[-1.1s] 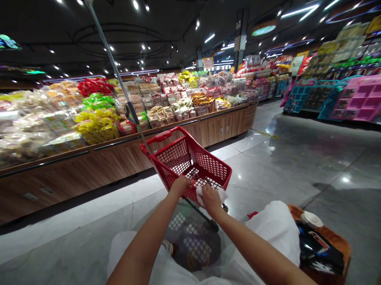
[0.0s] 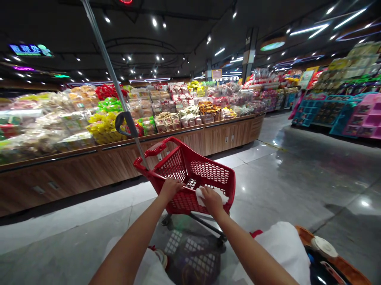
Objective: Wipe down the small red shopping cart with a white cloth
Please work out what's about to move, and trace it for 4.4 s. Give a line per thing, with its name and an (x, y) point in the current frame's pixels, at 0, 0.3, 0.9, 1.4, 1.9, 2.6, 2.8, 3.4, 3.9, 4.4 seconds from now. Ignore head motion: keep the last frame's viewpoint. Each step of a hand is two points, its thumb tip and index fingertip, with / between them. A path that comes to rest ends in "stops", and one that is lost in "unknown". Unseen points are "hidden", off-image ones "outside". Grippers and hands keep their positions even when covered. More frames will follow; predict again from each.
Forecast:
small red shopping cart: (189, 178) (189, 181) (190, 181) (193, 180) (191, 180) (192, 181) (193, 181) (200, 186) (203, 188) (209, 184)
white cloth: (210, 197) (218, 201) (197, 195) (206, 195) (224, 199) (225, 199) (206, 193) (205, 195) (199, 194) (189, 187)
left hand: (183, 188)/(184, 186) (183, 202)/(186, 184) (179, 199)/(185, 186) (187, 201)/(191, 187) (188, 201)/(191, 186) (191, 204)/(192, 187) (193, 205)/(194, 187) (166, 186)/(159, 171) (171, 187)/(164, 173) (182, 184)/(174, 169)
right hand: (202, 196)/(201, 189) (216, 202)/(215, 195) (196, 195)/(192, 189) (197, 194)/(195, 186) (221, 198)/(219, 190) (218, 198)/(215, 189) (196, 194)/(196, 185) (199, 196)/(195, 185) (199, 196)/(192, 186) (185, 188)/(179, 178)

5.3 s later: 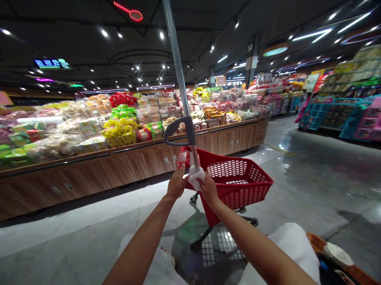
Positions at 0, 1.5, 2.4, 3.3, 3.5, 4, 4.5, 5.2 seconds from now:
small red shopping cart: (223, 181) (204, 168) (207, 174) (201, 176) stops
white cloth: (195, 177) (209, 177) (209, 172) (225, 174) (222, 172) (226, 174) (210, 168) (207, 171)
right hand: (199, 175)/(199, 168) (201, 181)/(197, 171) (197, 176)/(193, 168) (221, 174)/(215, 168) (212, 172)/(208, 165) (225, 172)/(220, 166) (201, 176)/(199, 169) (202, 176)/(197, 173)

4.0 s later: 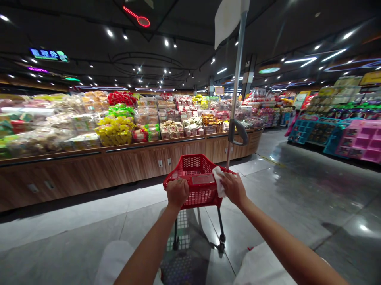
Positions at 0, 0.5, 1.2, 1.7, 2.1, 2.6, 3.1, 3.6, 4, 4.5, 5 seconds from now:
small red shopping cart: (197, 182) (197, 181) (199, 181) (195, 182) (189, 183) (188, 186) (190, 190) (192, 191) (192, 192) stops
white cloth: (221, 180) (206, 174) (203, 177) (215, 176) (215, 180) (224, 182) (223, 185) (213, 189) (202, 195) (212, 193) (216, 193)
left hand: (186, 181)/(185, 185) (185, 181)/(184, 185) (193, 186)/(193, 187) (189, 186)/(193, 180) (194, 192)/(194, 183) (181, 193)/(182, 182) (188, 200)/(190, 188) (186, 197)/(182, 192) (183, 203)/(181, 195) (187, 208)/(184, 196) (185, 209)/(183, 197)
right hand: (221, 179)/(215, 173) (197, 182)/(195, 174) (198, 181)/(193, 178) (209, 182)/(204, 181) (206, 185)/(204, 180) (217, 179)/(216, 179) (225, 193)/(218, 184) (205, 192)/(202, 189) (201, 197)/(197, 193) (213, 196)/(208, 190) (215, 196)/(214, 191)

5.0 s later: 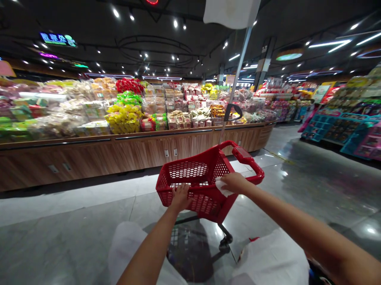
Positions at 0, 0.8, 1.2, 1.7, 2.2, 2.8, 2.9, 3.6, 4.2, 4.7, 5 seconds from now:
small red shopping cart: (201, 183) (202, 185) (208, 184) (207, 184) (215, 181) (218, 176) (220, 176) (223, 174) (226, 174) (225, 176) (221, 171)
white cloth: (223, 186) (221, 188) (203, 194) (220, 191) (202, 194) (208, 189) (202, 192) (212, 193) (213, 198) (214, 202) (222, 198)
left hand: (190, 198)/(189, 186) (173, 194)/(174, 190) (174, 198)/(176, 199) (175, 196)/(176, 197) (185, 197)/(184, 198) (201, 208)/(196, 191) (201, 208)/(197, 189) (214, 215)/(203, 185) (200, 205)/(199, 190) (195, 201)/(200, 193) (199, 200)/(204, 191)
right hand: (221, 188)/(220, 183) (218, 189)/(218, 186) (197, 195)/(195, 194) (223, 193)/(217, 184) (203, 195)/(201, 190) (206, 191)/(204, 188) (198, 194)/(196, 190) (206, 197)/(202, 190) (208, 203)/(204, 196) (211, 207)/(206, 201) (219, 204)/(213, 197)

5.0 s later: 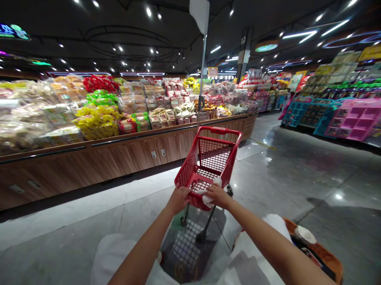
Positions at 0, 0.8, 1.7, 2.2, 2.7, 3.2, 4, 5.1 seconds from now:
small red shopping cart: (207, 168) (191, 169) (190, 170) (191, 170) (189, 171) (189, 172) (190, 169) (186, 171)
white cloth: (211, 194) (191, 198) (199, 196) (203, 195) (189, 201) (191, 202) (200, 198) (195, 201)
left hand: (187, 200)/(192, 190) (172, 204)/(177, 195) (182, 206)/(184, 196) (183, 208)/(185, 197) (179, 209)/(181, 197) (179, 210)/(182, 197) (201, 202)/(201, 196) (197, 205)/(197, 197)
right hand: (208, 201)/(201, 194) (190, 204)/(190, 193) (200, 199)/(194, 192) (205, 199)/(200, 191) (190, 198)/(187, 189) (183, 184)/(185, 188) (205, 191)/(201, 191) (202, 194)/(198, 196)

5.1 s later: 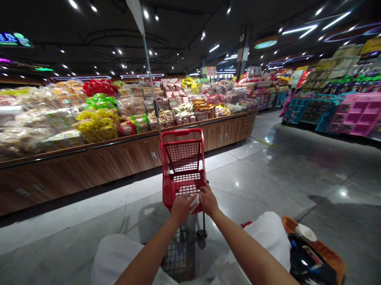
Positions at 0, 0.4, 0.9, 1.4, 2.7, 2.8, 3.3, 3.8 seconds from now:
small red shopping cart: (184, 171) (184, 173) (183, 175) (184, 174) (179, 178) (177, 178) (170, 180) (170, 179)
white cloth: (193, 201) (180, 207) (185, 206) (179, 190) (177, 193) (195, 200) (177, 195) (184, 195)
left hand: (195, 205)/(195, 197) (182, 209)/(182, 204) (185, 210)/(187, 205) (177, 195)/(180, 191) (180, 195)/(181, 190) (194, 201)/(197, 193) (175, 193)/(178, 190) (186, 195)/(186, 194)
right hand: (200, 194)/(196, 196) (200, 197)/(199, 199) (199, 200)/(200, 204) (210, 191)/(212, 197) (202, 203)/(204, 205) (202, 204)/(203, 202) (202, 202)/(204, 200) (203, 197)/(205, 199)

